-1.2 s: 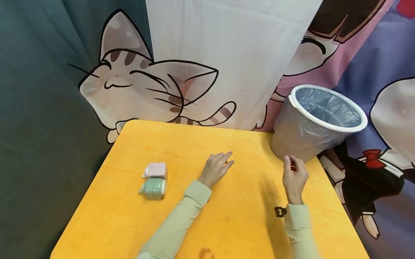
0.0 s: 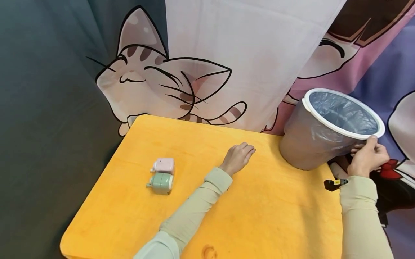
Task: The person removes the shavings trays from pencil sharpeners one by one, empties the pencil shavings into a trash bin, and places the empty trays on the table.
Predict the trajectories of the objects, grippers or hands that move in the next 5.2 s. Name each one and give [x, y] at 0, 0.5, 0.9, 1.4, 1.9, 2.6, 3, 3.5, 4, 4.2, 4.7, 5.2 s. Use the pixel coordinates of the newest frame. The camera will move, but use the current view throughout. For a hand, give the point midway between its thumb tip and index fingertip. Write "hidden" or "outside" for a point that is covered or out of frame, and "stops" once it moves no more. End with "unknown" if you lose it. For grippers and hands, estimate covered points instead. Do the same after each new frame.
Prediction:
gray trash bin with white rim and liner: [327, 129] [327, 130] [326, 131] [303, 135] [283, 133] [249, 140] [241, 142] [237, 143] [238, 141] stops
left hand: [255, 151] [257, 148] [250, 147] [257, 140] [241, 131] [213, 143] [204, 149] stops
right hand: [372, 139] [368, 137] [356, 139] [339, 146] [321, 155] [294, 158] [285, 157] [279, 155] [279, 152] [279, 151] [280, 152] [277, 159]

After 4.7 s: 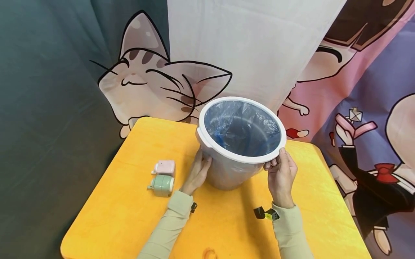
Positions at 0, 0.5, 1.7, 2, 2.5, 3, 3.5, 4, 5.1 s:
left hand: [206, 150] [203, 151] [197, 164] [196, 168] [186, 170] [173, 172] [165, 177] [165, 180] [165, 181]
right hand: [280, 153] [277, 160] [232, 187] [221, 189] [204, 192] [192, 190] [184, 189] [180, 192] [172, 198]

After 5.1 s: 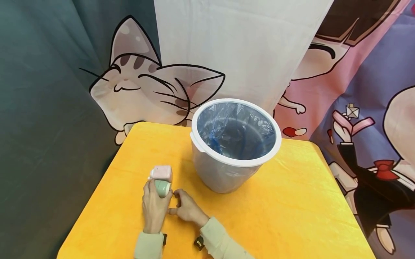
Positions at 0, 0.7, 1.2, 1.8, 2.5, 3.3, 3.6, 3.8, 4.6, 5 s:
green pencil sharpener: [161, 189] [162, 190] [164, 193] [164, 193] [163, 193] [162, 194] [160, 194] [155, 193] stops

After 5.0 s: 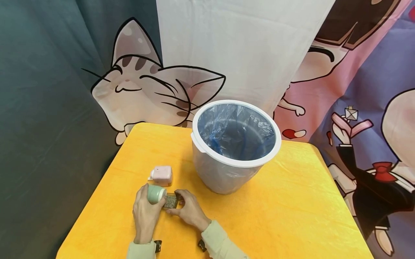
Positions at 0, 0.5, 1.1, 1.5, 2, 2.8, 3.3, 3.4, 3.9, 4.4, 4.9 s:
clear shavings tray: [171, 201] [172, 203] [184, 200] [190, 201] [195, 201] [201, 204] [208, 203] [209, 202] [213, 202] [217, 202] [223, 201]
left hand: [154, 191] [154, 192] [155, 193] [156, 194] [157, 194] [156, 193] [160, 189] [161, 188] [162, 187] [165, 185] [166, 180]
right hand: [169, 203] [172, 204] [185, 201] [192, 202] [197, 202] [204, 205] [211, 203] [212, 203] [216, 203] [221, 203] [226, 202]

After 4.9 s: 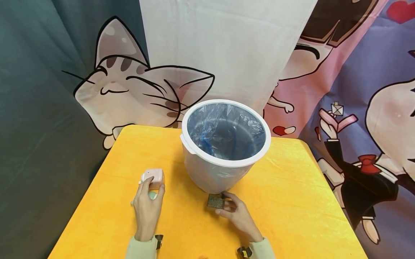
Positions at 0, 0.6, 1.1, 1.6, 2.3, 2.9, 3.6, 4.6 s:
clear shavings tray: [216, 201] [220, 202] [223, 201] [231, 196] [241, 194] [244, 194] [247, 194] [257, 190]
left hand: [157, 183] [161, 168] [165, 156] [165, 146] [172, 142] [181, 137] [190, 137] [189, 139]
right hand: [219, 202] [223, 203] [226, 202] [235, 197] [245, 196] [248, 195] [251, 195] [261, 190]

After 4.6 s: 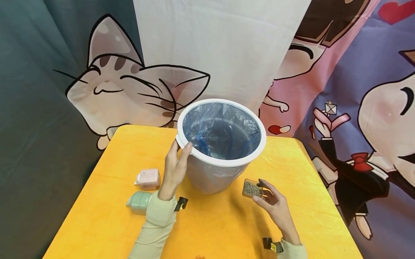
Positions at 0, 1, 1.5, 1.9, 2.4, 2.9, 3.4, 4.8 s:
clear shavings tray: [253, 189] [262, 183] [267, 181] [272, 179] [276, 173] [278, 166] [280, 159] [272, 140]
right hand: [257, 189] [268, 183] [273, 182] [279, 179] [283, 175] [286, 167] [288, 160] [280, 140]

